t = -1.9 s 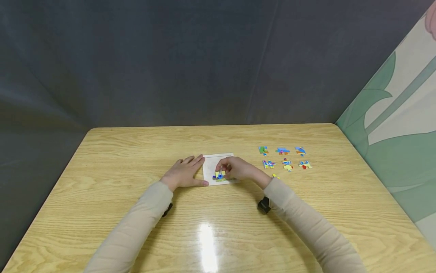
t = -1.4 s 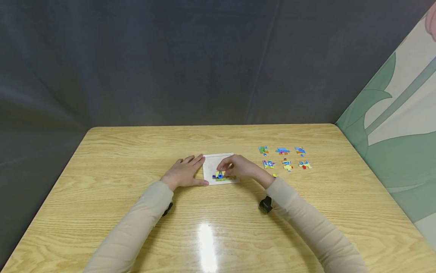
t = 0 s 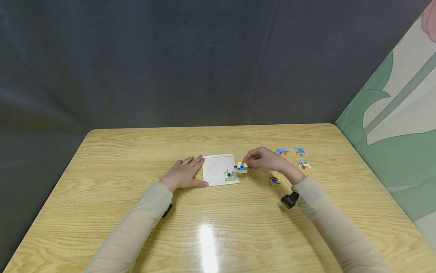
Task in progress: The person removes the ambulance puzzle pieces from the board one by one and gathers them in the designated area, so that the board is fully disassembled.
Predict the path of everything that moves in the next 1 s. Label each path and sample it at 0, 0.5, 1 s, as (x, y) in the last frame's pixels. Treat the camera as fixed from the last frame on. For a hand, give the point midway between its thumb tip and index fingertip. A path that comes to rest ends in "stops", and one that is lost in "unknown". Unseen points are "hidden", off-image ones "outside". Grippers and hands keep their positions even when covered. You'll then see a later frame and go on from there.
yellow edge puzzle piece with blue wheel and side tab: (241, 168) (257, 167) (268, 169)
right hand: (250, 163) (266, 164) (276, 166)

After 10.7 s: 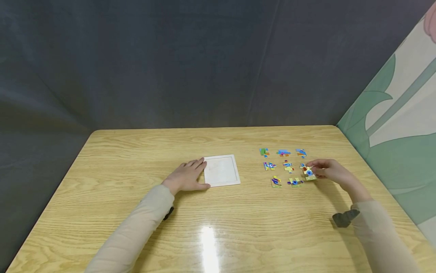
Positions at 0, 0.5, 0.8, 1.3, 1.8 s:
yellow corner puzzle piece with blue wheel: (309, 174) (314, 179) stops
right hand: (314, 168) (318, 173) stops

